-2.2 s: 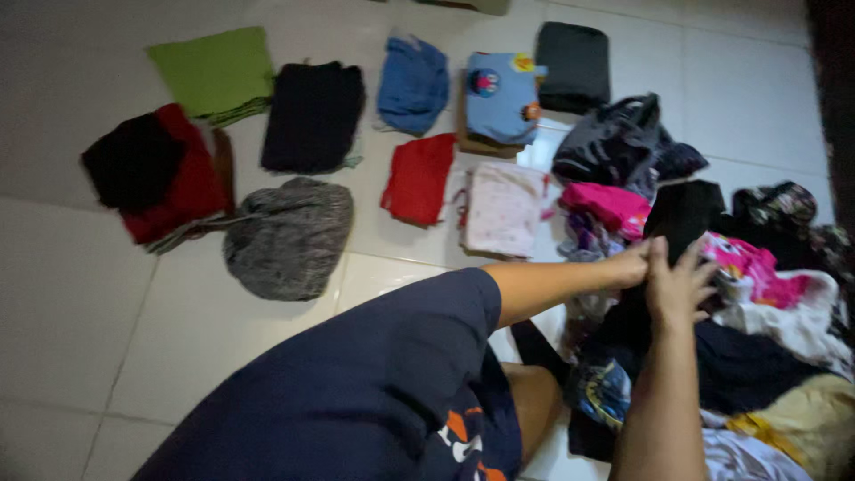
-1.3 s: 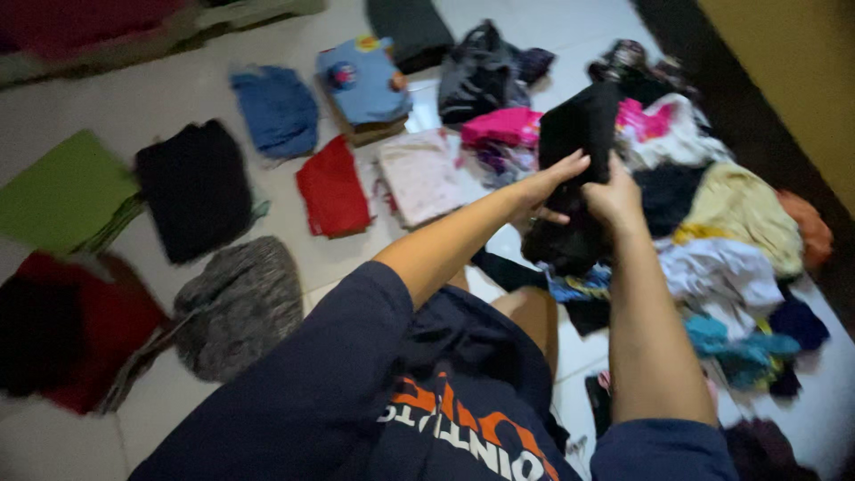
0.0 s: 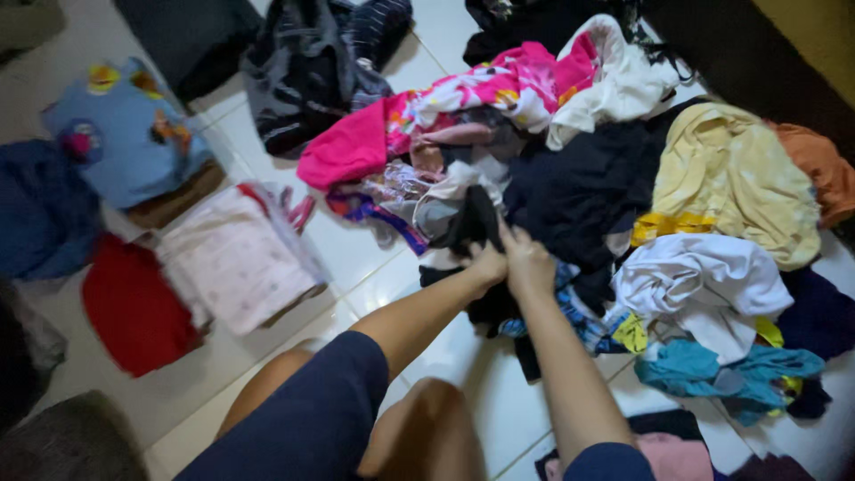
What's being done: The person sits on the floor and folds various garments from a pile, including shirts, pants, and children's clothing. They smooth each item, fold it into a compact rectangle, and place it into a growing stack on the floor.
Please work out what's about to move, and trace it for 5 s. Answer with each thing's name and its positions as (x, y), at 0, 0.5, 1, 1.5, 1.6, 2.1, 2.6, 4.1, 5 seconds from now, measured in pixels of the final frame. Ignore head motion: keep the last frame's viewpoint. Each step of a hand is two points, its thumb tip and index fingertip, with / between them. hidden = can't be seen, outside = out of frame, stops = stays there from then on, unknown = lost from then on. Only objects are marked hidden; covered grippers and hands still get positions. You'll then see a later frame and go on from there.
black folded garment: (478, 243) (541, 183) (513, 269) (390, 248) (354, 174) (282, 82) (459, 97) (318, 101) (299, 104)
gray sports bra: (301, 80) (301, 80) (301, 80) (301, 80) (301, 80) (302, 22) (416, 65) (447, 153) (447, 153)
gray striped shorts: (377, 32) (377, 32) (377, 32) (377, 32) (377, 32) (374, 19) (478, 24) (484, 97) (484, 97)
left hand: (525, 249)/(497, 229) (556, 204)/(549, 167) (480, 242)/(516, 200) (362, 187)/(367, 139) (326, 150)/(278, 72) (304, 99)/(286, 79) (473, 133)/(466, 103) (331, 181)/(320, 141) (473, 281)/(485, 232)
right hand: (514, 248)/(501, 218) (565, 190)/(560, 157) (527, 255)/(514, 216) (411, 226)/(404, 193) (369, 171)/(366, 128) (290, 94)/(283, 48) (474, 132)/(498, 106) (329, 181)/(330, 147) (491, 239)/(512, 223)

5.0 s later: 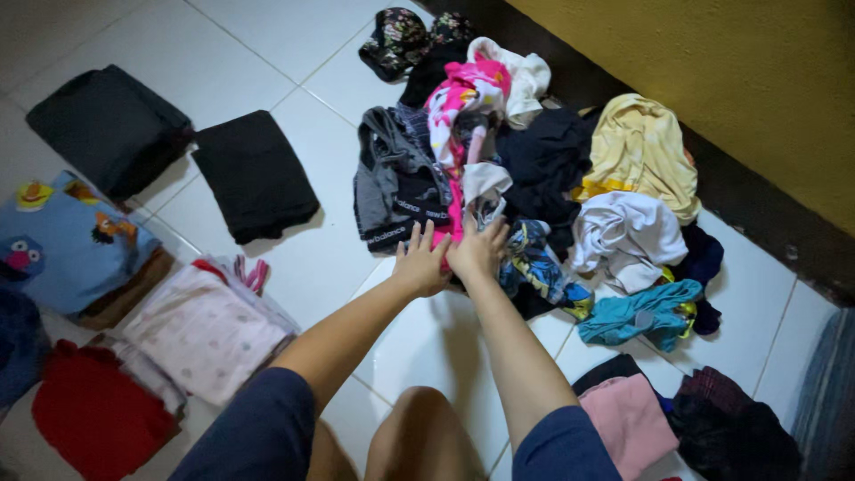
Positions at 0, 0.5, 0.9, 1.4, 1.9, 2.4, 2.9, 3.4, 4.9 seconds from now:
small white-gray garment: (485, 190) (482, 203) (481, 269) (476, 326) (487, 344) (465, 363) (488, 307) hidden hidden
small blue patterned garment: (538, 265) (538, 265) (538, 265) (538, 265) (511, 278) (515, 298) (519, 290) outside hidden
small teal garment: (641, 314) (641, 314) (641, 314) (641, 314) (641, 314) (640, 315) (567, 360) outside hidden
left hand: (450, 278)/(448, 236) (458, 278)/(455, 243) (472, 311)/(476, 273) (461, 344)/(466, 317) (470, 336)/(468, 325) (495, 324)/(468, 299) (515, 332)/(505, 315) outside (441, 295)/(443, 275)
right hand: (454, 241)/(467, 224) (494, 230)/(502, 222) (504, 271)/(517, 269) (481, 344)/(488, 332) (491, 312)/(492, 311) (566, 308)/(566, 316) (506, 311)/(524, 308) outside (454, 248)/(471, 223)

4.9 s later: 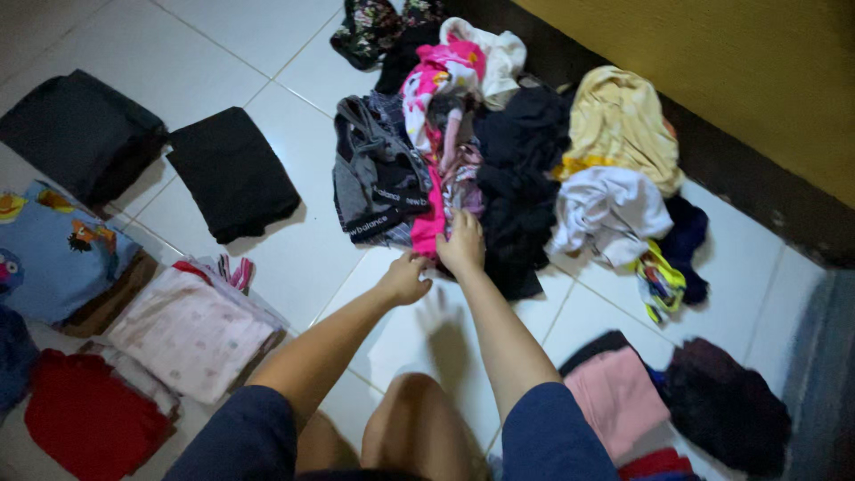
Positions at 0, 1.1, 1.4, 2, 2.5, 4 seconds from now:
gray striped shorts: (390, 116) (390, 116) (390, 116) (401, 134) (408, 153) (393, 347)
left hand: (430, 283)/(431, 263) (412, 275)/(410, 255) (398, 270)/(396, 245) (407, 258)/(406, 233) (402, 240)/(389, 200) (214, 258)/(216, 258)
right hand: (439, 236)/(455, 210) (436, 228)/(444, 210) (419, 199)/(436, 185) (413, 181)/(409, 182) (494, 95)/(483, 91) (500, 319)/(536, 248)

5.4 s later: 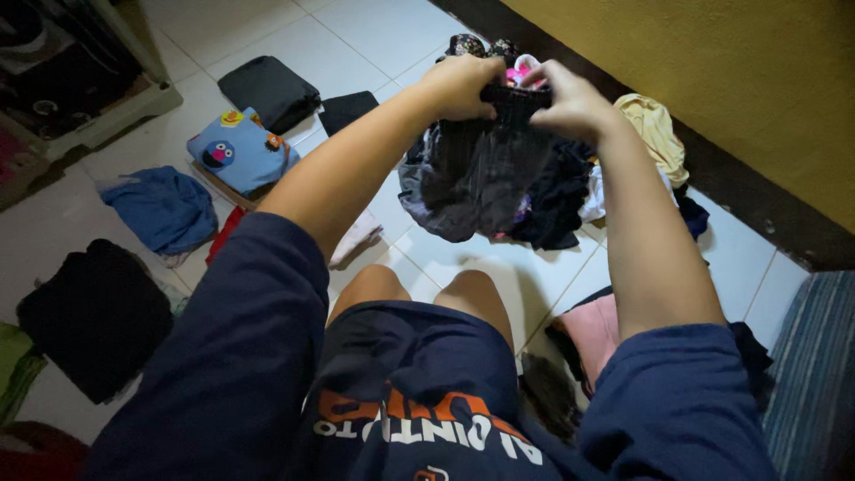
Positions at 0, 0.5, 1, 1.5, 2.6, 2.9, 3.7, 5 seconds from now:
gray striped shorts: (478, 167) (520, 185) (540, 166) (506, 171) (438, 218) (364, 195) (101, 246) outside
left hand: (492, 118)/(501, 79) (485, 178)/(507, 125) (517, 108)/(516, 108) (466, 184)/(449, 145) (432, 195)/(419, 163) (373, 184)/(353, 164) (104, 247)/(64, 256) (126, 245)/(71, 240)
right hand: (532, 121)/(526, 80) (550, 146)/(548, 125) (630, 113)/(574, 120) (536, 189)/(550, 161) (453, 229)/(450, 224) (390, 188)/(377, 184) (158, 228)/(135, 181) (192, 247)/(162, 219)

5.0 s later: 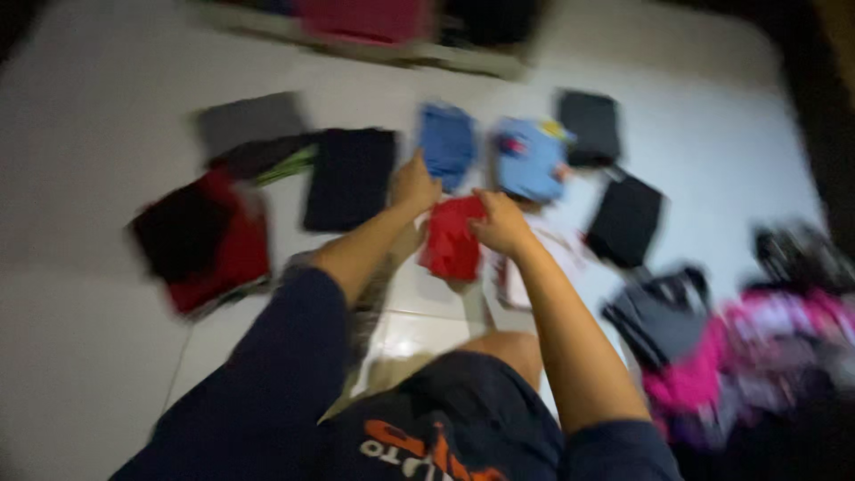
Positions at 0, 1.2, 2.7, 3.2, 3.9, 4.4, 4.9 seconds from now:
pink Hello Kitty shirt: (741, 327) (763, 336) outside outside (827, 453) (820, 416) (816, 444)
left hand: (437, 181)/(416, 149) (634, 364)/(638, 354) outside outside outside outside (808, 432)/(828, 397)
right hand: (470, 224)/(474, 189) (647, 373)/(695, 384) unknown

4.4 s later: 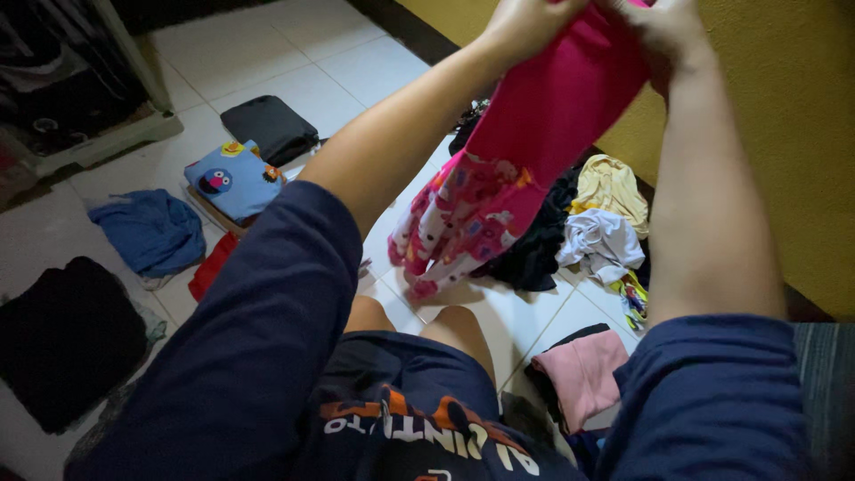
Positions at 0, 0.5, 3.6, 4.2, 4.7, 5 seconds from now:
pink Hello Kitty shirt: (505, 167) (520, 184) (517, 157) (541, 181) (508, 202) (535, 194)
left hand: outside (509, 180)/(501, 156) (502, 186)/(494, 184) (487, 159)/(481, 174) (456, 190)/(449, 174) (503, 200)/(508, 180)
right hand: (597, 10)/(604, 3) (617, 10)/(617, 4) outside outside outside (656, 1)/outside

